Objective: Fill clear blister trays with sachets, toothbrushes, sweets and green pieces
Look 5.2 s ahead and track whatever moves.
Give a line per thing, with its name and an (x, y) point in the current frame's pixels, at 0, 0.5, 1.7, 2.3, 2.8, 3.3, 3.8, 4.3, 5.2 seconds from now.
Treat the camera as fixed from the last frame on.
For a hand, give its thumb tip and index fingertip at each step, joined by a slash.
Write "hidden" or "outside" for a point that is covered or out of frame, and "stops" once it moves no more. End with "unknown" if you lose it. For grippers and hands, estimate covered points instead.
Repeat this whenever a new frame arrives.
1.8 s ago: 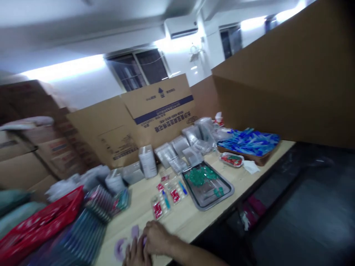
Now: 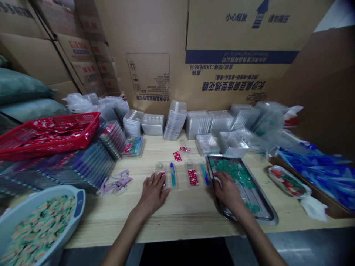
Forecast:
blister tray with red sachet and blue toothbrush: (166, 176) (161, 174) (142, 175) stops
clear blister lid: (192, 150) (187, 147) (195, 175) (195, 167) (196, 169) stops
left hand: (167, 189)/(165, 175) (184, 190)/(186, 179) (191, 162)/(189, 157) (197, 162)/(194, 156) (198, 163)/(193, 155) (202, 160)/(203, 161) (199, 160)/(200, 160) (200, 161)/(201, 162) (201, 165)/(203, 166)
right hand: (217, 180)/(210, 174) (192, 157)/(189, 153) (211, 195)/(206, 186) (228, 171)/(224, 165) (215, 164)/(212, 159) (206, 161)/(200, 156) (205, 158)/(202, 161) (204, 163)/(204, 160) (209, 163)/(207, 164)

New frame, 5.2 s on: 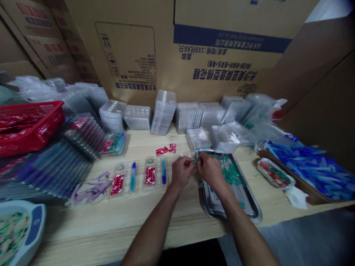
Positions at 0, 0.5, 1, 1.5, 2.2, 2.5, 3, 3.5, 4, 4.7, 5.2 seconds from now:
clear blister lid: (189, 169) (189, 167) (190, 166) (191, 164) (189, 166) (188, 168) (187, 167) (188, 164) (187, 164) (180, 163) (184, 165)
small green piece: (195, 161) (196, 159) (196, 155) (197, 152) (193, 153) (192, 154) (189, 152) (191, 152) (189, 152) (182, 151) (186, 152)
small green piece: hidden hidden hidden hidden hidden hidden (207, 152) (195, 156) (192, 156) (184, 156) (188, 157)
left hand: (192, 163)/(194, 164) (194, 161)/(196, 161) (195, 161)/(190, 150) (195, 161)/(185, 144) (192, 157)/(186, 151) (191, 158)/(185, 154) (187, 156)/(182, 152) (189, 157)/(185, 153) (186, 158)/(182, 152) (181, 156)/(176, 152) (183, 156)/(179, 153)
right hand: (201, 160)/(199, 161) (198, 158)/(201, 166) (200, 154)/(201, 155) (198, 155)/(198, 153) (203, 153)/(201, 149) (217, 159)/(212, 154) (207, 155)/(205, 152) (197, 158)/(196, 156) (196, 160)/(192, 154) (207, 161)/(201, 151) (209, 158)/(206, 152)

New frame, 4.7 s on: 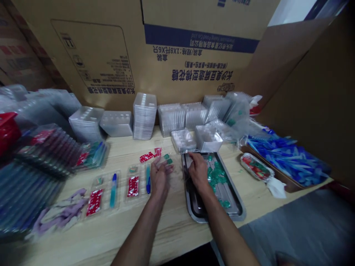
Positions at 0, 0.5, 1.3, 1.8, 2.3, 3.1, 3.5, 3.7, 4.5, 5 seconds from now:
clear blister lid: (165, 170) (170, 171) (173, 173) (172, 176) (172, 174) (175, 175) (171, 170) (171, 170) (169, 166) (166, 166)
small green piece: (166, 157) (171, 157) (175, 159) (173, 161) (172, 159) (177, 158) (170, 155) (172, 155) (168, 153) (166, 153)
small green piece: (169, 161) (173, 162) hidden hidden (177, 163) (179, 164) (173, 160) (175, 160) (172, 158) (170, 158)
small green piece: hidden hidden (180, 162) (178, 165) hidden hidden hidden (178, 165) (175, 162) (173, 163)
left hand: (166, 162)/(160, 158) (168, 162)/(164, 159) (179, 167)/(181, 164) (176, 169)/(178, 169) (174, 167)/(176, 165) (176, 166)/(177, 162) (167, 165)/(169, 156) (170, 164)/(170, 156) (175, 163)/(168, 158) (171, 162)/(166, 159)
right hand: (193, 164)/(186, 154) (194, 160)/(192, 155) (182, 164)/(180, 161) (181, 166)/(175, 165) (181, 165)/(177, 164) (183, 163)/(185, 167) (183, 164)/(183, 166) (180, 166)/(181, 167) (189, 162)/(186, 157) (205, 164)/(204, 161)

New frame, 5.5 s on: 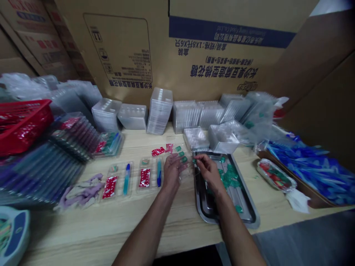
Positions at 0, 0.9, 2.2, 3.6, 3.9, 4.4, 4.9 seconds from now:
clear blister lid: (178, 162) (178, 162) (173, 159) (179, 164) (177, 162) (143, 164) (144, 176)
small green piece: (178, 149) (179, 149) (169, 147) (178, 149) (177, 146) (140, 146) (148, 162)
small green piece: (181, 154) (181, 155) (173, 152) (181, 154) (180, 151) (146, 152) (150, 167)
small green piece: (184, 160) (184, 160) (177, 157) (184, 160) (184, 158) (152, 159) (152, 172)
small green piece: (195, 160) (188, 163) (182, 162) (188, 166) (188, 163) (157, 164) (154, 178)
left hand: (182, 158)/(177, 155) (182, 159)/(178, 156) (172, 156)/(169, 155) (177, 159)/(170, 154) (170, 164)/(166, 153) (135, 163)/(135, 160) (135, 178)/(142, 177)
right hand: (197, 160)/(194, 160) (190, 166)/(188, 165) (191, 166)/(189, 164) (191, 167)/(190, 159) (190, 166)/(190, 156) (162, 165)/(163, 158) (159, 168)/(159, 164)

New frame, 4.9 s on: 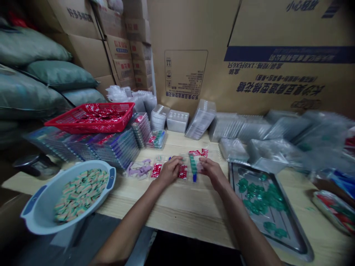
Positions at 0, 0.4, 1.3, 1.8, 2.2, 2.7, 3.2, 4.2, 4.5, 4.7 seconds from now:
blister tray with red sachet and blue toothbrush: (160, 168) (160, 168) (160, 168) (160, 168) (160, 168) (160, 168) (160, 168) (161, 166) (181, 174) (190, 171)
blister tray with red sachet and blue toothbrush: (187, 171) (187, 171) (189, 168) (187, 172) (188, 166) (185, 155) (183, 151) (156, 134) stops
clear blister lid: (186, 166) (187, 169) (189, 167) (188, 170) (188, 164) (185, 154) (183, 150) (156, 133) stops
left hand: (180, 165)/(184, 166) (179, 175)/(188, 170) (198, 179)/(196, 164) (202, 187)/(196, 165) (202, 180)/(196, 161) (191, 166)/(190, 154) (187, 159)/(179, 148) (175, 169)/(169, 160) (202, 189)/(195, 170) (212, 187)/(204, 169)
right hand: (200, 162)/(198, 160) (201, 172)/(195, 167) (205, 176)/(199, 169) (191, 156)/(189, 156) (190, 154)/(189, 151) (195, 155)/(196, 150) (195, 156)/(196, 151) (194, 156)/(195, 153) (196, 155)/(194, 151) (208, 160)/(203, 155)

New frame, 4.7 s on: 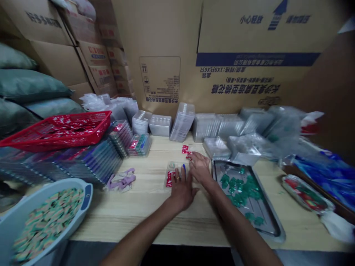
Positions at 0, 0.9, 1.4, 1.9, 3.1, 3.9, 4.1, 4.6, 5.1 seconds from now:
blister tray with red sachet and blue toothbrush: (176, 176) (168, 167) stops
clear blister lid: (200, 158) (202, 161) (202, 168) (199, 169) (205, 173) (201, 170) (201, 171) (199, 173) (200, 174)
small green piece: hidden hidden hidden hidden (212, 163) (204, 158) (205, 158) (203, 162) (202, 162)
small green piece: hidden hidden hidden hidden hidden hidden (233, 164) (215, 164) (204, 168)
left hand: (198, 189)/(190, 172) (200, 158)/(196, 155) (203, 165)/(199, 162) (201, 165)/(197, 162) (210, 172)/(207, 164) (202, 169)/(198, 161) (203, 168)/(198, 162) (199, 171)/(192, 160) (204, 170)/(202, 165)
right hand: (192, 163)/(188, 158) (217, 181)/(211, 171) (240, 183)/(235, 174) (244, 172)/(241, 168) (214, 166)/(211, 163) (234, 171)/(231, 168) (233, 166)/(231, 164) (216, 164)/(214, 162) (204, 169)/(202, 167)

